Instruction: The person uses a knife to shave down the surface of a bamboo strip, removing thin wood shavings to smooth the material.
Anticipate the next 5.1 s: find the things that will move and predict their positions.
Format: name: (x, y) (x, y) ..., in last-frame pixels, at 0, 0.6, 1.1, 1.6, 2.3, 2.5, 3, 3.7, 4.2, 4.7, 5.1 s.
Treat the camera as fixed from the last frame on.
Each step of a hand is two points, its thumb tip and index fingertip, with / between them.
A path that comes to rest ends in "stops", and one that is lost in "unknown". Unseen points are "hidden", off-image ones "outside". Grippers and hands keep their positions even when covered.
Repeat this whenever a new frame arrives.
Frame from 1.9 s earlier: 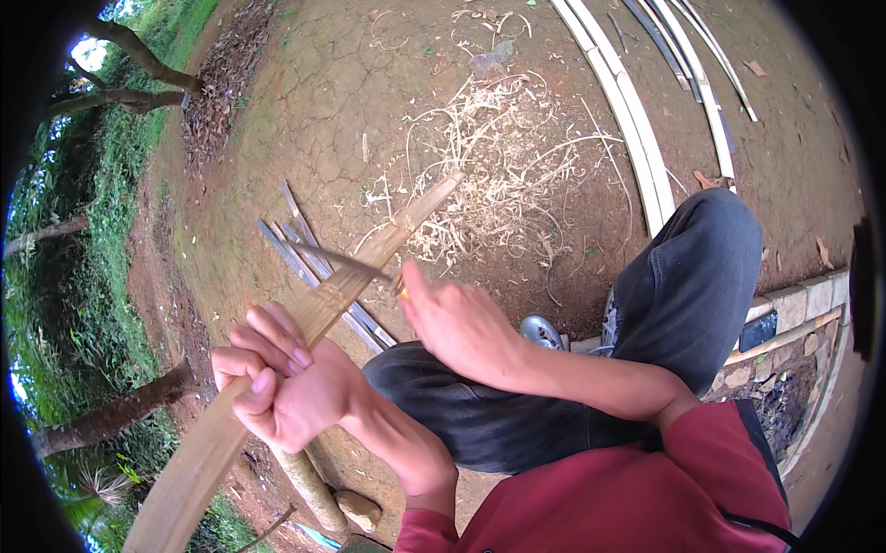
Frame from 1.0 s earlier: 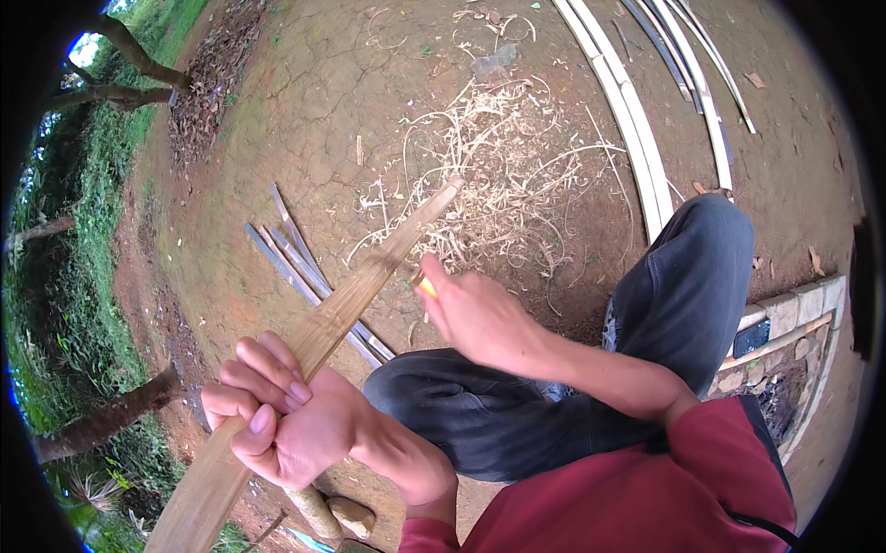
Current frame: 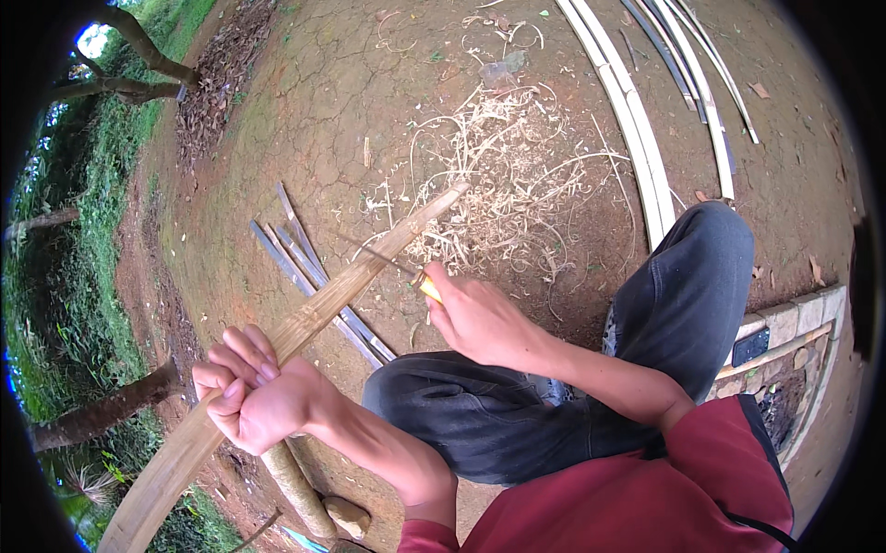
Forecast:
long flat tan bamboo strip: (299, 329) (307, 337) (309, 313) (324, 312) (339, 288) (346, 287) (322, 288) (311, 293) (314, 290) (310, 293) (302, 289)
knife with yellow handle: (399, 265) (392, 292) (386, 276) (425, 260) (462, 230) (422, 243) (461, 234) (452, 204) (445, 208) (440, 215) (506, 177)
left hand: (232, 386)/(237, 401) (225, 391)/(237, 416) (220, 361)/(226, 385) (230, 354)/(232, 381) (245, 313)/(243, 344) (250, 314)/(245, 346) (225, 310)/(226, 337) (216, 313)/(228, 334) (215, 309)/(228, 336) (208, 315)/(232, 335) (214, 311)/(222, 331)
right hand: (434, 301)/(439, 282) (441, 326)/(449, 307) (442, 320)/(452, 300) (465, 300)/(473, 281) (480, 268)/(488, 260) (478, 274)/(484, 260) (479, 271)/(486, 258) (477, 253)/(478, 239) (463, 252)/(472, 241) (490, 252)/(494, 238) (508, 222)/(514, 215)

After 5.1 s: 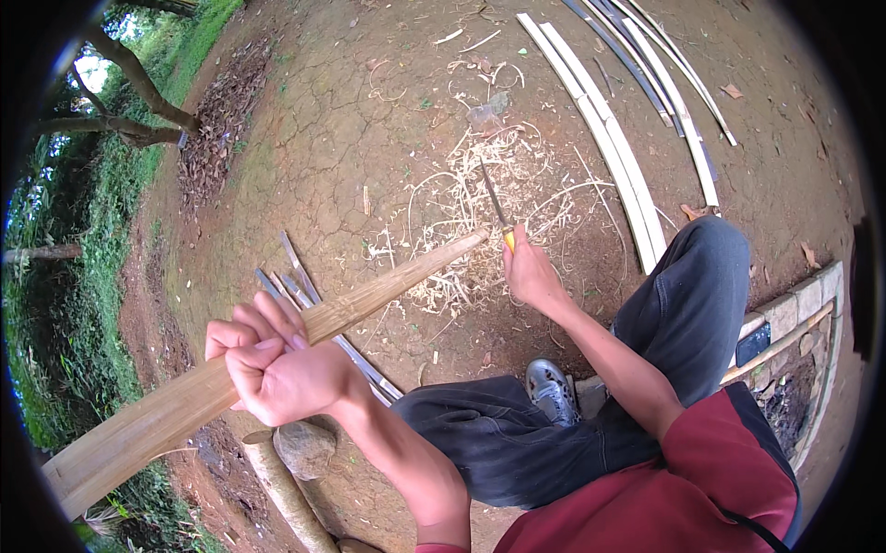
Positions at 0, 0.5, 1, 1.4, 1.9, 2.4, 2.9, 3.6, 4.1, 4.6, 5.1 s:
long flat tan bamboo strip: (324, 321) (328, 304) (367, 302) (383, 305) (390, 311) (388, 320) (408, 322) (363, 319) (340, 329) (338, 323) (346, 324)
knife with yellow handle: (500, 214) (419, 268) (428, 267) (449, 263) (442, 275) (427, 288) (458, 273) (445, 270) (440, 272) (442, 270) (472, 246)
left hand: (244, 339)/(252, 358) (263, 331)/(254, 353) (310, 343)/(291, 363) (336, 354)/(311, 373) (341, 366)/(315, 385) (330, 374)/(312, 395) (354, 381)/(324, 398) (296, 375)/(276, 392) (269, 376)/(256, 392) (275, 373)/(259, 389) (288, 366)/(274, 384)
right hand: (505, 257)/(511, 250) (448, 309)/(455, 291) (468, 299)/(473, 282) (480, 294)/(485, 279) (480, 310)/(484, 289) (471, 326)/(476, 305) (486, 314)/(491, 296) (471, 303)/(477, 281) (465, 298)/(475, 282) (460, 299)/(468, 288) (488, 278)/(495, 270)

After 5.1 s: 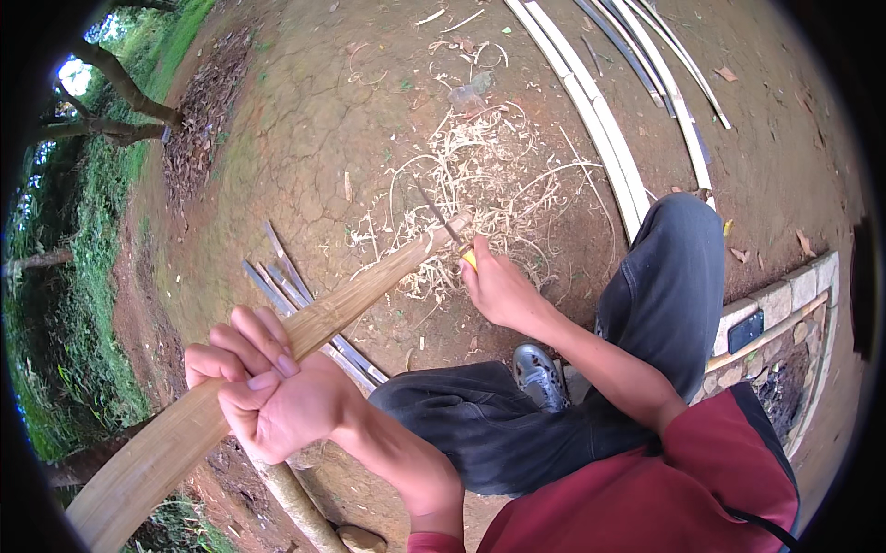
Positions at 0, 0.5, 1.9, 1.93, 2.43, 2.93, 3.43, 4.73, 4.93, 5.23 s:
long flat tan bamboo strip: (310, 328) (310, 331) (314, 323) (314, 323) (310, 326) (316, 329) (321, 333) (349, 348) (354, 352) (347, 340)
knife with yellow handle: (451, 232) (416, 276) (431, 257) (430, 257) (408, 274) (436, 252) (439, 256) (429, 262) (440, 261) (443, 256)
left hand: (254, 373)/(243, 391) (247, 383)/(234, 398) (246, 374)/(234, 394) (245, 376)/(233, 395) (244, 376)/(232, 395) (247, 371)/(237, 393) (252, 384)/(243, 405) (311, 417)/(289, 433) (323, 430)/(299, 445) (306, 421)/(288, 438)
right hand: (469, 265)/(476, 257) (452, 303)/(461, 288) (445, 290)/(453, 278) (445, 290)/(453, 279) (449, 298)/(448, 280) (458, 277)/(460, 260) (459, 284)/(461, 267) (449, 284)/(459, 279) (459, 283)/(470, 280) (466, 286)/(471, 280)

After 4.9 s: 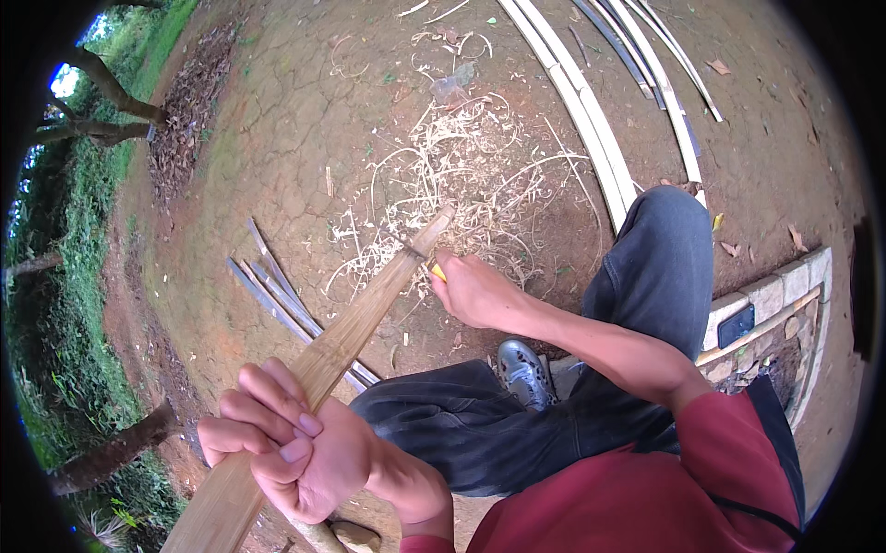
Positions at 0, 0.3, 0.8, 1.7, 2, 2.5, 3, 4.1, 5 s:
long flat tan bamboo strip: (321, 364) (315, 351) (311, 352) (313, 348) (309, 353) (283, 369) (284, 379) (285, 378) (288, 371)
knife with yellow handle: (419, 257) (423, 252) (416, 272) (423, 249) (425, 250) (428, 251) (427, 247) (401, 283) (415, 261)
left hand: (292, 444)/(271, 458) (275, 436)/(260, 451) (261, 433)/(243, 447) (248, 424)/(231, 437) (243, 424)/(234, 438) (245, 407)/(238, 422) (255, 403)/(248, 421) (241, 411)/(239, 427) (248, 413)/(238, 425)
right hand: (439, 280)/(450, 276) (447, 282)/(452, 276) (451, 284)/(457, 273) (453, 282)/(458, 271) (450, 274)/(455, 264) (458, 271)/(460, 255) (456, 276)/(457, 261) (434, 306)/(435, 284) (443, 284)/(446, 266)

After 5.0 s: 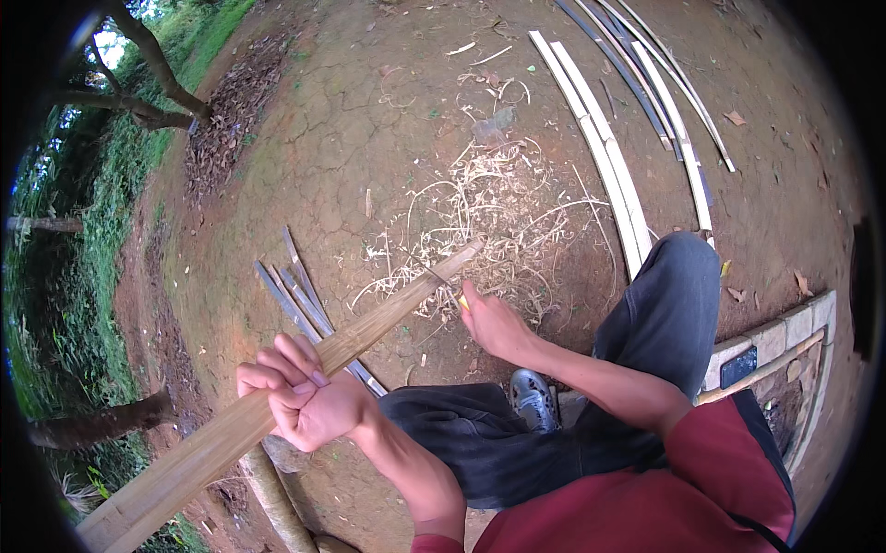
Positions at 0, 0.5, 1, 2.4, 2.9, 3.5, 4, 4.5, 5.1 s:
long flat tan bamboo strip: (338, 348) (330, 356) (271, 310) (376, 242) (367, 242) (376, 263) (372, 266) (375, 258) (378, 248)
knife with yellow handle: (446, 283) (454, 284) (503, 193) (478, 235) (494, 245) (471, 254) (500, 245) (492, 252) (484, 246)
left hand: (293, 380)/(280, 391) (278, 382)/(269, 392) (213, 307)/(210, 333) (243, 232)/(273, 269) (236, 221)/(270, 261) (245, 249)/(275, 290) (247, 254)/(277, 293) (253, 246)/(275, 284) (242, 240)/(250, 275)
right hand: (469, 307)/(472, 291) (473, 307)/(475, 295) (547, 236)/(550, 225) (503, 268)/(507, 257) (511, 275)/(515, 261) (501, 277)/(504, 266) (509, 266)/(512, 256) (514, 276)/(521, 267) (505, 277)/(509, 265)

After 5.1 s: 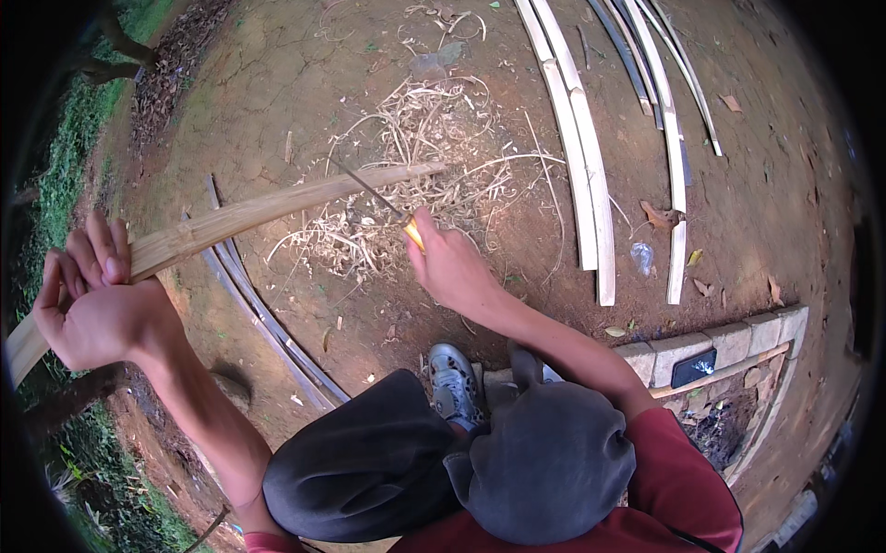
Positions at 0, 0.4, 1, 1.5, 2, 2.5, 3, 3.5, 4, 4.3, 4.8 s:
long flat tan bamboo strip: (208, 229) (218, 231) (211, 230) (189, 239) (185, 278) (173, 285) (171, 293) (171, 285) (186, 301) (199, 307) (202, 284)
knife with yellow handle: (388, 205) (370, 200) (426, 188) (420, 184) (394, 227) (419, 219) (449, 231) (356, 230) (398, 218) (396, 225) (405, 218)
left hand: (52, 263)/(68, 298) (30, 312)/(53, 255) (48, 266)/(70, 308) (44, 269)/(67, 311) (30, 296)/(62, 340) (29, 299)/(61, 339) (35, 302)/(67, 344) (31, 312)/(64, 342) (29, 340)/(69, 364) (35, 355)/(74, 377) (28, 350)/(67, 371)
right hand: (411, 245)/(419, 229) (406, 241)/(413, 228) (443, 214)/(443, 206) (429, 217)/(439, 214) (423, 256)/(431, 243) (428, 236)/(435, 230) (456, 255)/(467, 247) (400, 264)/(404, 247) (416, 254)/(421, 235) stops

